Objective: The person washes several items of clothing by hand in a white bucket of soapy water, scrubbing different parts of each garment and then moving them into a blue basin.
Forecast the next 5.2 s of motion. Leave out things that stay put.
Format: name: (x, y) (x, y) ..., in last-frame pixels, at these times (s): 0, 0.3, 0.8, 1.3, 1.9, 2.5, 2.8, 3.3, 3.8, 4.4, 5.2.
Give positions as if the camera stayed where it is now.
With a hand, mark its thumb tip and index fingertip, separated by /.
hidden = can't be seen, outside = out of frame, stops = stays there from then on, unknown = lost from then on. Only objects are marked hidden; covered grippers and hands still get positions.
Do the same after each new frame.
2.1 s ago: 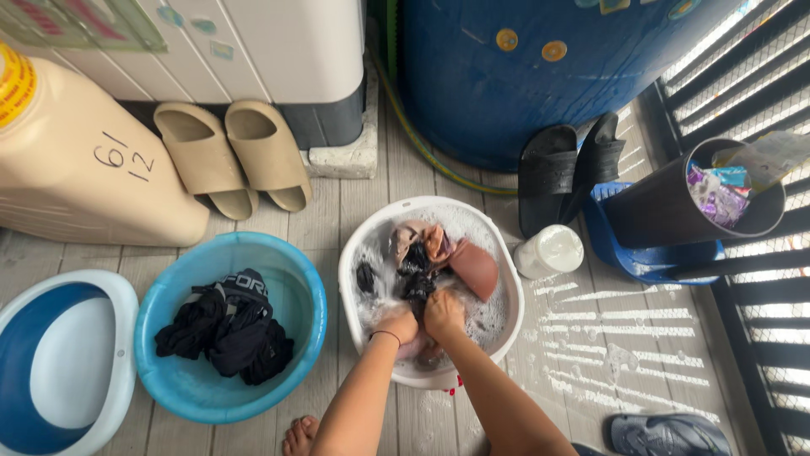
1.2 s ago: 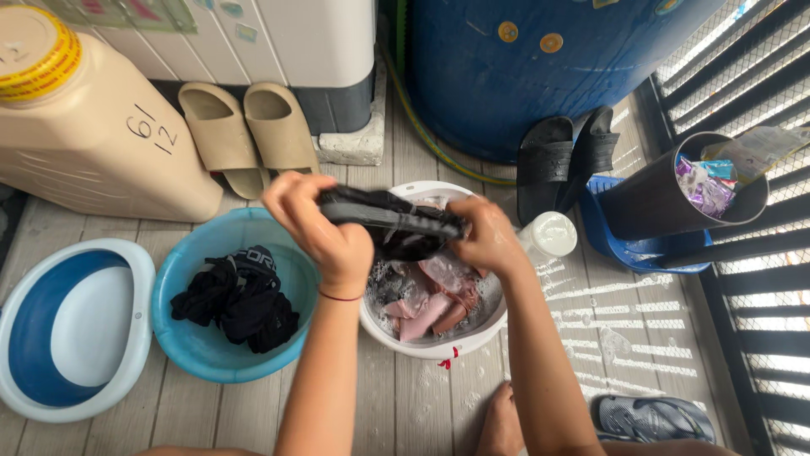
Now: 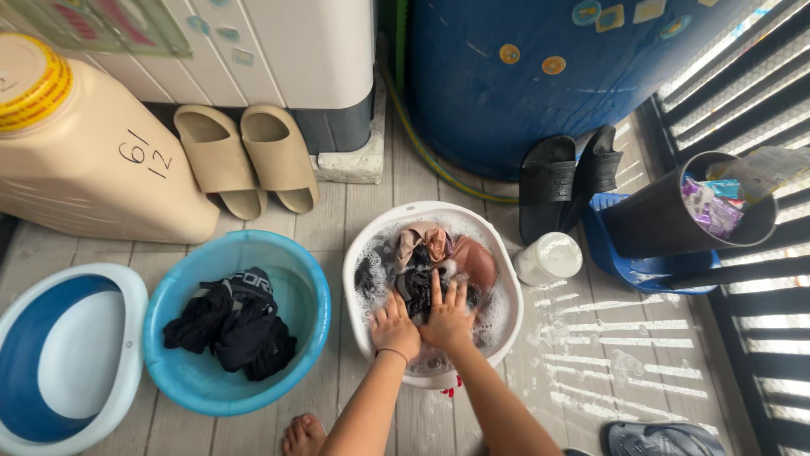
black underwear with lettered waistband: (418, 291) (419, 279) (422, 254) (413, 291) (400, 287) (442, 248) (417, 279) (417, 293) (421, 293) (420, 266) hidden
left hand: (413, 322)/(397, 294) (409, 332)/(407, 323) (423, 254)/(412, 262) (367, 255)/(356, 265) (407, 312)/(399, 309) (442, 212)/(448, 233) (381, 244)/(372, 252) (416, 311)/(410, 292) (418, 299)/(410, 285) (435, 227)/(413, 246) (407, 319)/(400, 306)
right hand: (413, 319)/(438, 268) (414, 323)/(428, 287) (417, 268)/(428, 245) (456, 296)/(457, 276) (405, 309)/(405, 293) (433, 291)/(429, 269) (483, 262)/(474, 252) (432, 305)/(438, 294) (428, 306)/(431, 297) (446, 277)/(446, 271) (405, 320)/(413, 293)

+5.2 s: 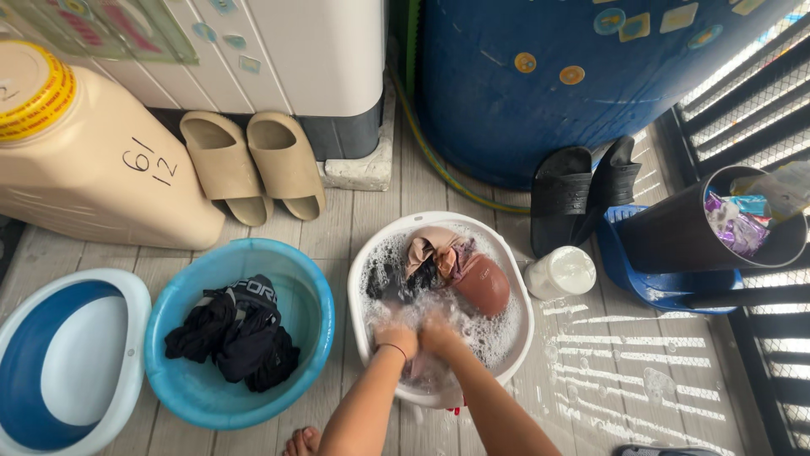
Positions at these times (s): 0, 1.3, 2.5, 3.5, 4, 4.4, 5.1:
black underwear with lettered waistband: hidden (440, 271) (433, 253) (420, 271) (195, 323) (204, 342) (204, 342)
left hand: (413, 332)/(406, 318) (426, 276)/(415, 252) (403, 292)/(425, 252) (432, 295)/(427, 282) (269, 293)/(252, 272) (416, 325)/(421, 285) (428, 325)/(413, 322)
right hand: (411, 333)/(420, 305) (446, 289)/(445, 252) (433, 287)/(423, 257) (431, 282)/(418, 245) (453, 279)/(439, 241) (467, 319)/(456, 301) (444, 309)/(439, 302)

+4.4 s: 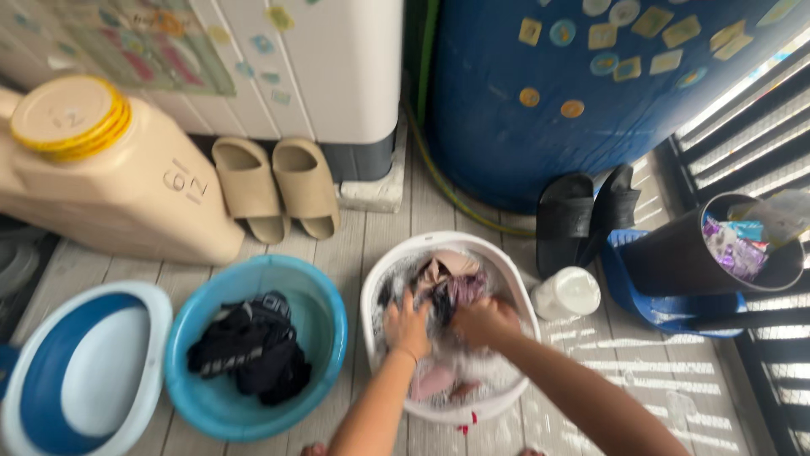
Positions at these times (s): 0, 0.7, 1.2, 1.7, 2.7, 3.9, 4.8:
plain black underwear: hidden (431, 324) (458, 266) (413, 299) hidden (403, 342) hidden
peach underwear: hidden hidden (484, 301) (465, 300) (433, 302) (485, 302) (433, 337)
left hand: (422, 334)/(427, 296) (433, 334)/(418, 331) (451, 219)/(446, 231) (418, 243)/(405, 252) (416, 333)/(411, 316) (426, 292)/(418, 309) (420, 336)/(421, 328)
right hand: (469, 331)/(459, 314) (448, 320)/(443, 313) (492, 267)/(486, 266) (479, 268)/(479, 259) (441, 319)/(445, 301) (553, 258)/(546, 271) (430, 333)/(432, 321)

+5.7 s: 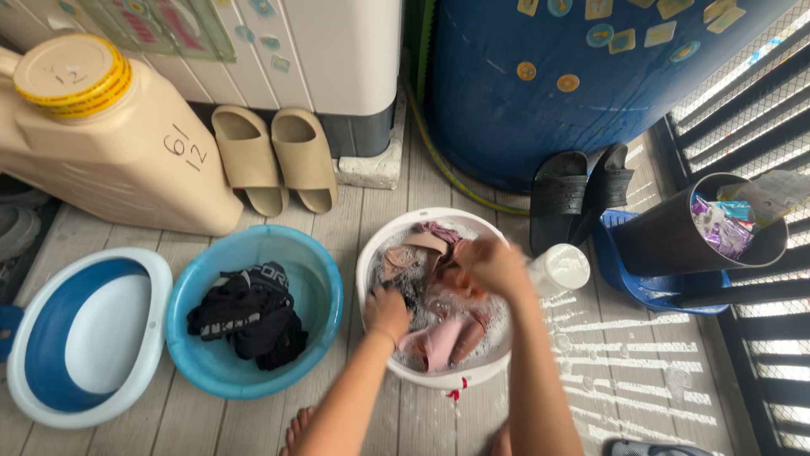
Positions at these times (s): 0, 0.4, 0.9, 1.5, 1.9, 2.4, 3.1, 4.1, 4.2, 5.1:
plain black underwear: (400, 295) (401, 298) (434, 262) (416, 277) (434, 263) (445, 270) (424, 269) (427, 309) (428, 292) (441, 241)
left hand: (415, 307)/(399, 291) (422, 314)/(423, 315) (439, 271)/(440, 264) (383, 258)/(391, 248) (399, 260)/(388, 251) (439, 275)/(440, 259) (408, 230)/(408, 243) (418, 315)/(415, 310) (419, 294)/(414, 295) (440, 263)/(412, 194)
right hand: (466, 260)/(473, 261) (425, 317)/(433, 313) (448, 274)/(453, 266) (450, 311)/(453, 301) (484, 266)/(484, 263) (457, 283)/(452, 280) (444, 293)/(446, 278) (435, 315)/(436, 298) (441, 298)/(439, 288) (458, 309)/(453, 254)

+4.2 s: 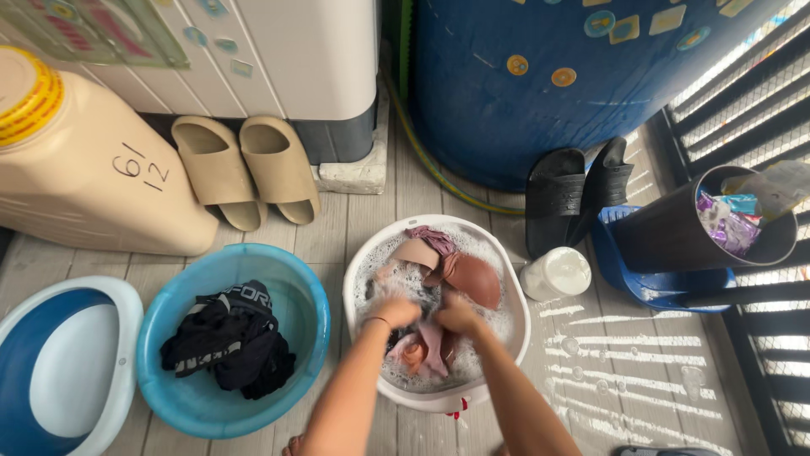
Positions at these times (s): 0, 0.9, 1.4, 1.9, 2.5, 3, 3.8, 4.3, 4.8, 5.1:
plain black underwear: (424, 308) (435, 276) (409, 273) (427, 301) (426, 268) (466, 285) (425, 290) (433, 278) (452, 281) (461, 272)
left hand: (415, 311)/(410, 311) (433, 299)/(399, 223) (407, 272)/(353, 243) (354, 257)/(359, 284) (414, 268)/(421, 266) (444, 270)/(444, 257) (432, 266)/(425, 221) (407, 250)/(399, 224) (400, 259)/(413, 260) (421, 314)/(418, 296)
right hand: (438, 315)/(435, 304) (456, 345)/(448, 280) (456, 291)/(472, 284) (486, 326)/(482, 314) (421, 291)/(431, 251) (481, 265)/(482, 283) (450, 295)/(444, 290) (468, 269)/(464, 267) (489, 266)/(499, 241) (527, 252)/(552, 218)

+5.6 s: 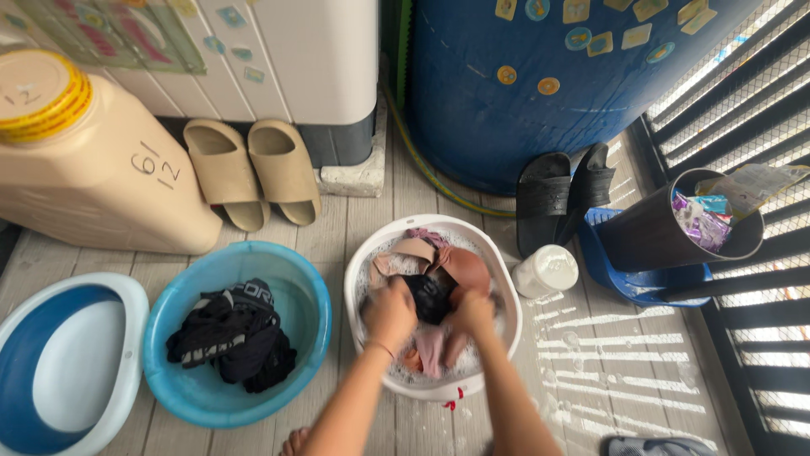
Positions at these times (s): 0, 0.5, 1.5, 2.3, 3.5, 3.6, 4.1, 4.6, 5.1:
plain black underwear: (429, 295) (425, 301) (404, 331) hidden hidden hidden (390, 265) (439, 290) (431, 270)
peach underwear: hidden hidden (445, 283) (425, 300) (417, 303) (425, 294) (412, 253) (446, 264) (448, 247)
left hand: (407, 299)/(401, 290) (417, 315)/(408, 311) (402, 267)/(393, 268) (410, 292)/(413, 295) (403, 309)/(407, 310) (399, 278)/(406, 291) (323, 237)/(342, 237) (426, 285)/(432, 264) (410, 262)/(451, 233)
right hand: (448, 322)/(457, 305) (436, 309)/(435, 302) (469, 288)/(472, 268) (432, 310)/(433, 293) (422, 329)/(421, 325) (428, 326)/(425, 305) (455, 283)/(453, 257) (477, 266)/(467, 262) (442, 275)/(426, 267)

